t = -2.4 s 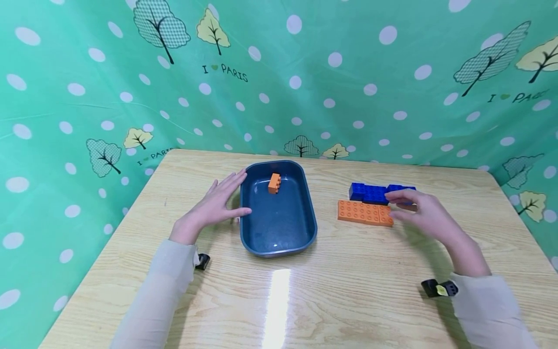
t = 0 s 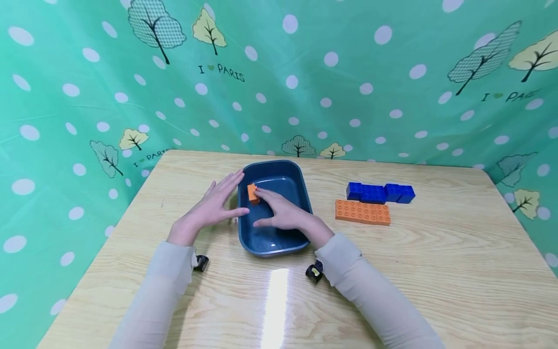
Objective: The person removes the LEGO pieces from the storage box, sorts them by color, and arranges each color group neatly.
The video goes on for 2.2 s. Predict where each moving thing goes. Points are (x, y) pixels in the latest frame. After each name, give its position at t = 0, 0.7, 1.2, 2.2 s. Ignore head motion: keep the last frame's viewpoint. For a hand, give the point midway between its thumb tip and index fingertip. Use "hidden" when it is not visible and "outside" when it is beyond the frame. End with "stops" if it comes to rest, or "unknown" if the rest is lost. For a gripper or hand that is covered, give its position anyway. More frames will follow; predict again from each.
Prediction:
small orange LEGO brick: (253, 193) (255, 217) (256, 216) (334, 185)
right hand: (250, 207) (251, 210) (254, 216) (336, 184)

